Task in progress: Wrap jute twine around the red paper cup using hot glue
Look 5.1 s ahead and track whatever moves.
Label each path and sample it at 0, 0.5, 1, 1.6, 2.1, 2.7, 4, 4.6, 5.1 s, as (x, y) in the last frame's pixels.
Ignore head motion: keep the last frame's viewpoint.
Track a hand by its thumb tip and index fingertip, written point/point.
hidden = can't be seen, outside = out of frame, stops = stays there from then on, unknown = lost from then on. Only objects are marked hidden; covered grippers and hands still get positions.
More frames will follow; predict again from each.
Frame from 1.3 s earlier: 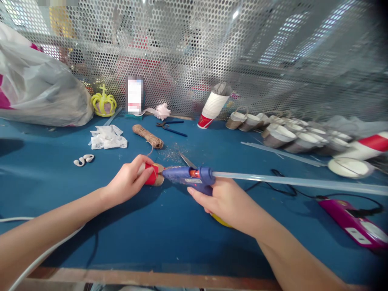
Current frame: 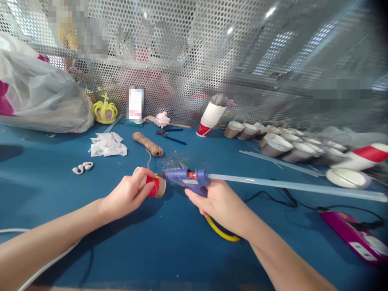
blue hot glue gun: (189, 179) (190, 186) (190, 188) (189, 180) (188, 180) (189, 190) (188, 176) (202, 154) (207, 160)
right hand: (187, 190)/(197, 203) (190, 197)/(199, 207) (190, 198)/(196, 205) (187, 191)/(197, 201) (187, 192)/(197, 202) (189, 201)/(195, 209) (185, 188)/(190, 196) (201, 154)/(209, 162) (147, 161)/(147, 173)

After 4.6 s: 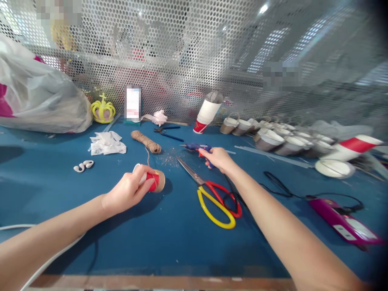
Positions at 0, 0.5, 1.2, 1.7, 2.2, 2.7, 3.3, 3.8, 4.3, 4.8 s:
red paper cup partly wrapped in twine: (154, 180) (156, 183) (150, 184) (155, 184) (156, 183) (149, 175) (148, 174) (150, 177) (154, 181) (157, 186)
bundle of jute twine: (146, 142) (146, 142) (148, 145) (147, 146) (147, 147) (146, 147) (146, 148) (146, 148) (144, 144) (136, 134)
left hand: (151, 179)/(153, 174) (152, 183)/(156, 177) (151, 170)/(150, 171) (152, 177)/(153, 174) (149, 183)/(152, 178) (145, 164)/(145, 166) (144, 166)/(146, 166) (149, 165)/(153, 158) (152, 176)/(158, 168) (154, 181)/(161, 171)
right hand: (197, 150)/(205, 158) (147, 157)/(147, 168) (158, 151)/(160, 157) (156, 155)/(156, 161) (153, 160)/(154, 167) (158, 152)/(162, 165) (156, 176)/(158, 175) (162, 185)/(168, 187) (154, 142)/(153, 149) (159, 144)/(143, 169)

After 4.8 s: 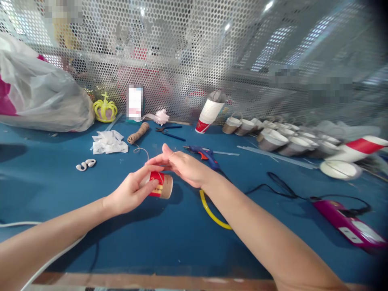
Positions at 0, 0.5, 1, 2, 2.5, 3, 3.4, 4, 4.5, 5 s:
blue hot glue gun: (205, 154) (205, 154) (205, 154) (206, 158) (194, 174) (193, 179) (193, 181) (194, 180) (191, 172) (194, 174)
left hand: (156, 180)/(163, 171) (154, 179)/(158, 169) (155, 183)/(157, 168) (153, 174)/(155, 170) (153, 172)/(155, 168) (153, 172)/(154, 169) (154, 172)/(154, 169) (153, 174)/(155, 169) stops
right hand: (162, 143)/(145, 168) (204, 146)/(203, 149) (165, 149)/(153, 155) (199, 172)/(201, 175) (189, 185)/(195, 191) (190, 190)/(193, 196) (190, 191)/(191, 194) (191, 190)/(192, 193) (188, 182)/(190, 186) (191, 185)/(195, 192)

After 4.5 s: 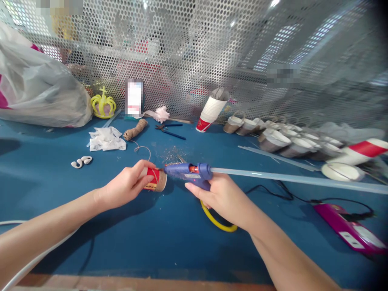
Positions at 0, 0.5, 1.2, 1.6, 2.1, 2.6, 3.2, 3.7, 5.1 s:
blue hot glue gun: (191, 173) (194, 175) (195, 177) (192, 170) (196, 170) (198, 174) (196, 177) (191, 167) (213, 152)
left hand: (151, 175)/(154, 170) (151, 175)/(154, 170) (152, 176)/(155, 169) (152, 181)/(157, 173) (152, 183)/(159, 175) (152, 179)/(158, 172) (153, 177)/(157, 171) (153, 180)/(157, 173) (155, 192)/(162, 184)
right hand: (188, 183)/(189, 187) (190, 186)/(195, 193) (190, 188)/(192, 192) (187, 181)/(191, 186) (190, 183)/(195, 189) (192, 187)/(200, 196) (192, 188)/(193, 192) (186, 179)/(195, 188) (151, 159)/(153, 176)

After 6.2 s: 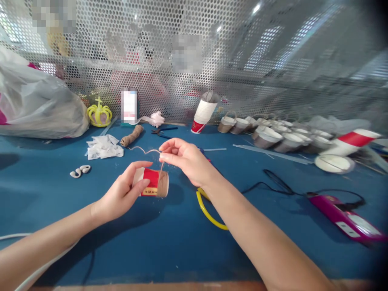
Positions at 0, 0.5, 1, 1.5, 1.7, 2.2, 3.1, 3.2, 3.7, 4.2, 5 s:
blue hot glue gun: (202, 152) (202, 152) (202, 152) (202, 152) (202, 152) (202, 152) (196, 155) (195, 154) (202, 158) (188, 175) (186, 187)
left hand: (147, 179)/(149, 165) (148, 187)/(151, 170) (146, 193)/(155, 176) (146, 193)/(154, 177) (146, 192)/(153, 178) (148, 188)/(152, 166) (147, 179)/(150, 174) stops
right hand: (160, 157)/(162, 152) (157, 161)/(156, 159) (157, 166)/(155, 164) (156, 168)/(154, 166) (159, 160)/(157, 159) (164, 174)/(171, 180) (197, 156)/(200, 158) (195, 155)/(198, 156) (195, 169)/(197, 171) (183, 186)/(190, 195) (187, 195)/(191, 201)

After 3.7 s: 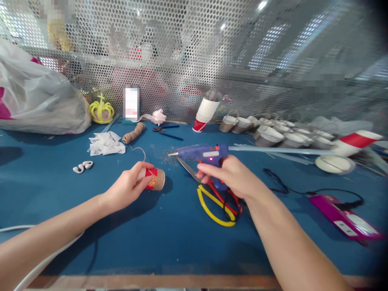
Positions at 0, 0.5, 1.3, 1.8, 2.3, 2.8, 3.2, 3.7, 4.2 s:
blue hot glue gun: (205, 155) (191, 171) (189, 183) (189, 177) (189, 178) (187, 172) (190, 176) (190, 179) (186, 169)
right hand: (197, 166)/(199, 168) (185, 183)/(192, 191) (189, 191)/(193, 197) (188, 186)/(191, 191) (189, 187)/(192, 191) (186, 181)/(196, 191) (188, 186)/(197, 196) (189, 187)/(191, 193) (184, 178)/(195, 188)

